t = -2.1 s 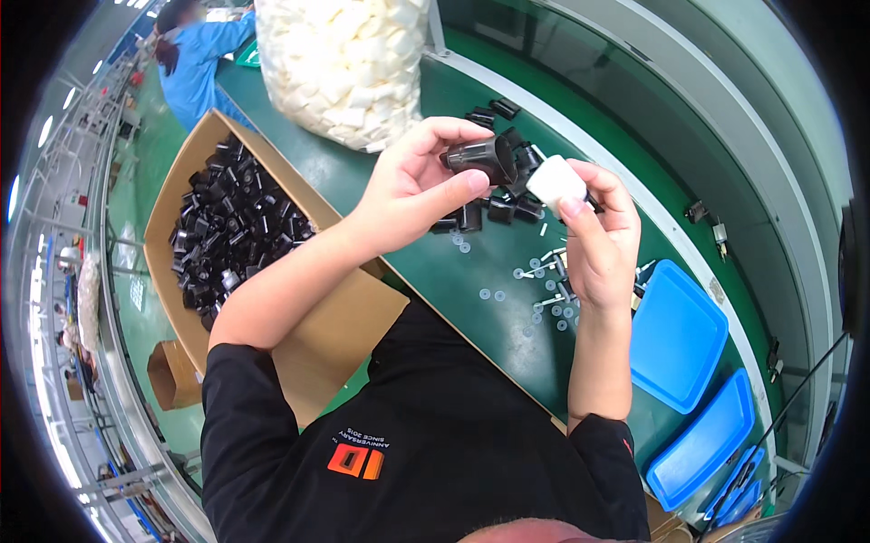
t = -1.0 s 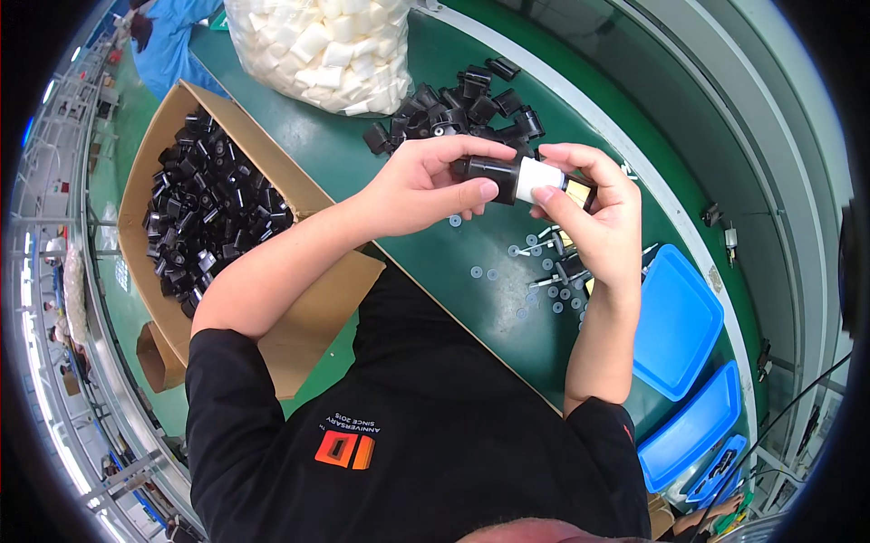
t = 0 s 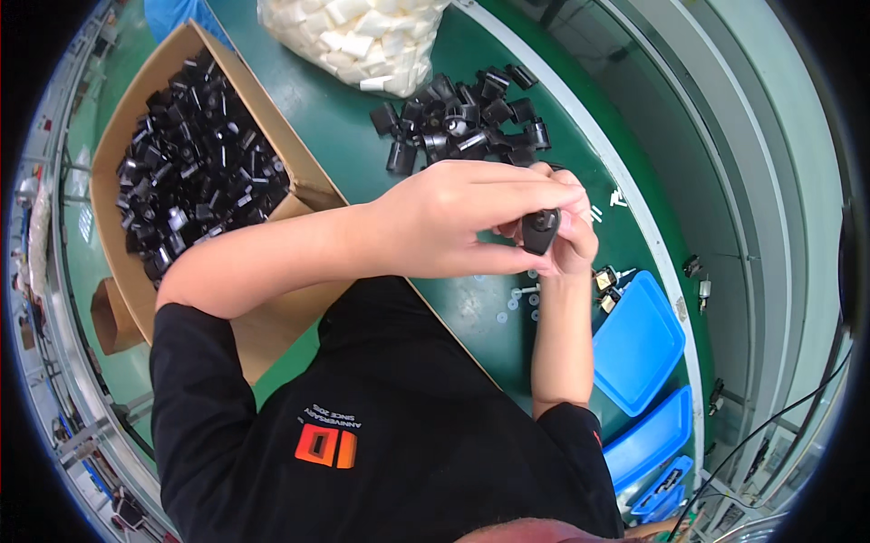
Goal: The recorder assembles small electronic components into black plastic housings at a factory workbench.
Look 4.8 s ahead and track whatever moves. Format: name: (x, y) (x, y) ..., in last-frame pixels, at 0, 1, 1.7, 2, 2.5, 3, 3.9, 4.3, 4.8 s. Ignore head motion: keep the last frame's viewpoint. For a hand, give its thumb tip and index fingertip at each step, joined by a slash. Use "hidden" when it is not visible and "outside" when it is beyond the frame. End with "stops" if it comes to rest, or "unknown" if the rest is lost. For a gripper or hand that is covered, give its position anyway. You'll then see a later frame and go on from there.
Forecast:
black plastic housing: (540, 231) (521, 194) (550, 167) (543, 166) (531, 155) (503, 154) (669, 217) (735, 302) (735, 302)
electronic core with thin stem: (605, 278) (605, 278) (605, 278) (605, 278) (605, 278) (605, 278) (605, 278) (586, 250) (616, 252)
left hand: (527, 262)/(575, 196) (527, 229)/(561, 162) (516, 193)/(537, 115) (513, 193)/(539, 136) (515, 206)/(540, 124) (531, 211)/(527, 128) (397, 129)/(411, 90) (406, 140)/(433, 105) unknown
right hand: (560, 220)/(551, 189) (583, 211)/(569, 160) (593, 193)/(534, 133) (596, 194)/(540, 143) (578, 192)/(530, 141) (549, 199)/(520, 140) (663, 217)/(671, 202) (575, 254)/(581, 233) (600, 256)/(611, 240)

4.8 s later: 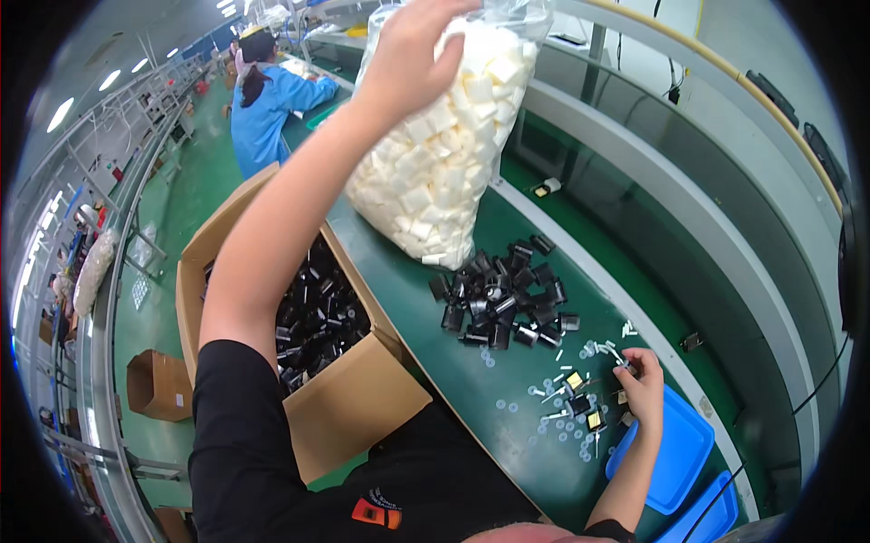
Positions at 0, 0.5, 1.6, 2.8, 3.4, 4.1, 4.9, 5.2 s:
electronic core with thin stem: (628, 367) (692, 326) (619, 335) (575, 361) (583, 351) (575, 350) hidden hidden
white foam block: hidden hidden (508, 210) (536, 317) (538, 323) (547, 338) (569, 339) (550, 359)
left hand: (462, 37)/(473, 13) (459, 32)/(448, 21) (523, 221)/(524, 164) (536, 314)/(556, 301) (534, 333)/(555, 304) (542, 354)/(566, 321) (549, 348)/(571, 326) (527, 368)/(546, 346)
right hand: (617, 373)/(624, 358) (687, 326)/(700, 315) (623, 346)/(631, 324) (566, 366)/(561, 353) (579, 340)/(575, 333) (569, 333)/(574, 327) (590, 340)/(598, 312) (567, 356)/(572, 324)

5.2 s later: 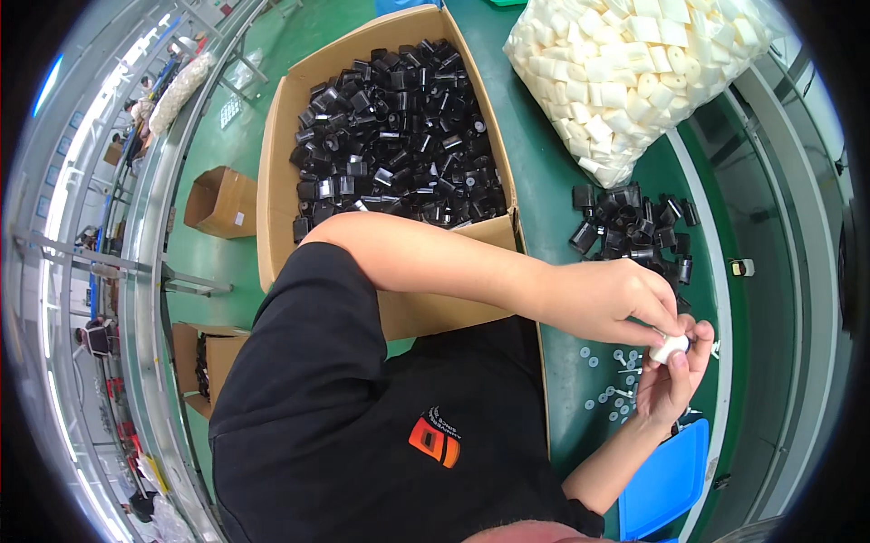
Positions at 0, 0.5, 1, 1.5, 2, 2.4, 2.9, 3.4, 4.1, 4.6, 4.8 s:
electronic core with thin stem: hidden (717, 356) (720, 353) (701, 375) (711, 369) (709, 357) (696, 343) hidden hidden (684, 288) (683, 295)
white foam block: (669, 349) (704, 340) (706, 334) (682, 354) (695, 347) (697, 333) (687, 325) hidden hidden hidden hidden
black plastic housing: hidden hidden (401, 169) (617, 283) (649, 319) (659, 306) (661, 305) (666, 345) (663, 341) (682, 324) (681, 332)
left hand: (652, 349)/(680, 337) (377, 180)/(405, 178) (398, 179)/(414, 168) (605, 287)/(644, 282) (652, 332)/(683, 326) (665, 319)/(687, 310) (669, 317)/(687, 309) (662, 354)/(710, 331) (661, 344)/(698, 330) (665, 348)/(697, 273) (666, 354)/(699, 287)
right hand: (680, 354)/(698, 324) (702, 356)/(729, 336) (705, 349)/(730, 333) (671, 368)/(714, 354) (689, 356)/(719, 348) (687, 342)/(714, 340) (674, 332)/(698, 322) (692, 341)/(691, 315) (663, 352)/(707, 305) (688, 349)/(688, 291) (687, 356)/(691, 301)

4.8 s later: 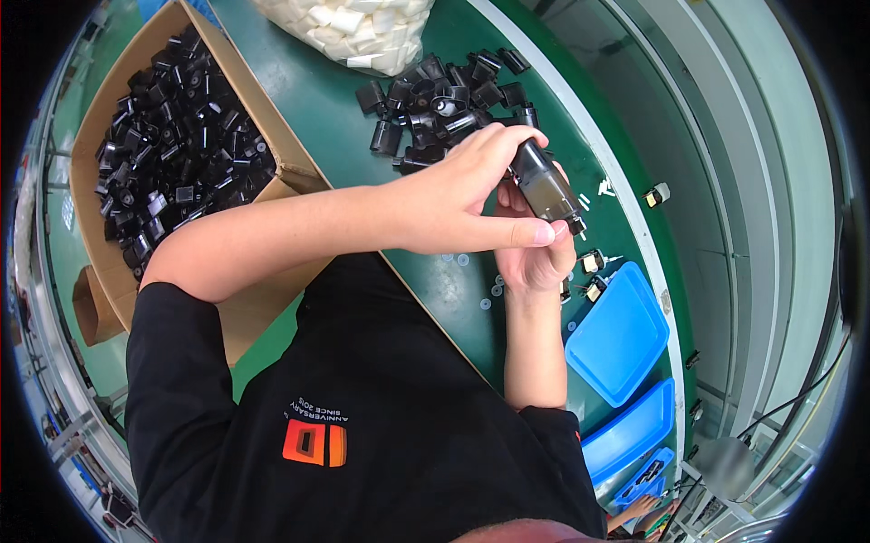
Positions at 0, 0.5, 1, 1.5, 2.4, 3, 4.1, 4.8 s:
black plastic housing: (551, 197) (667, 204) hidden hidden (691, 289) (691, 289) (691, 289) hidden
electronic core with white foam: (658, 195) (658, 195) (658, 195) (678, 233) (602, 144) (510, 113) (532, 224) (672, 288)
left hand: (534, 236)/(546, 142) (523, 189)/(520, 102) (300, 97)/(322, 39) (253, 142)/(252, 126) (240, 131)/(241, 120) (211, 101)/(214, 89) (489, 208)/(525, 165) (374, 62)/(383, 48)
right hand: (562, 229)/(545, 160) (654, 212)/(676, 199) (674, 221)/(679, 227) (679, 198)/(688, 196) (650, 200)/(660, 177) (637, 202)/(644, 177) (558, 251)/(585, 226) (643, 219)/(657, 195)

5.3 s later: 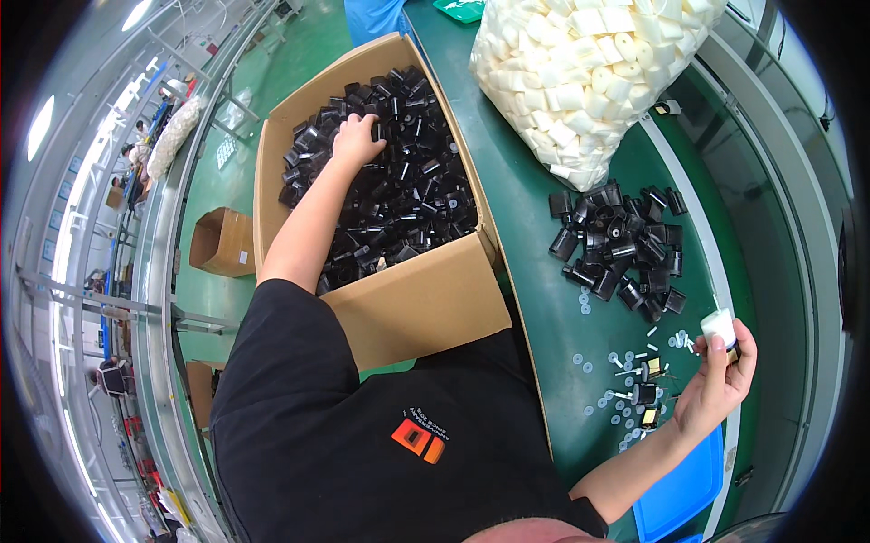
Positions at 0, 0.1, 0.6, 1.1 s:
black plastic housing: (377, 132) (377, 132) (366, 134) (403, 131)
left hand: (381, 146)/(376, 121) (379, 147)/(377, 125) (377, 145)/(367, 126) (416, 135)/(397, 138)

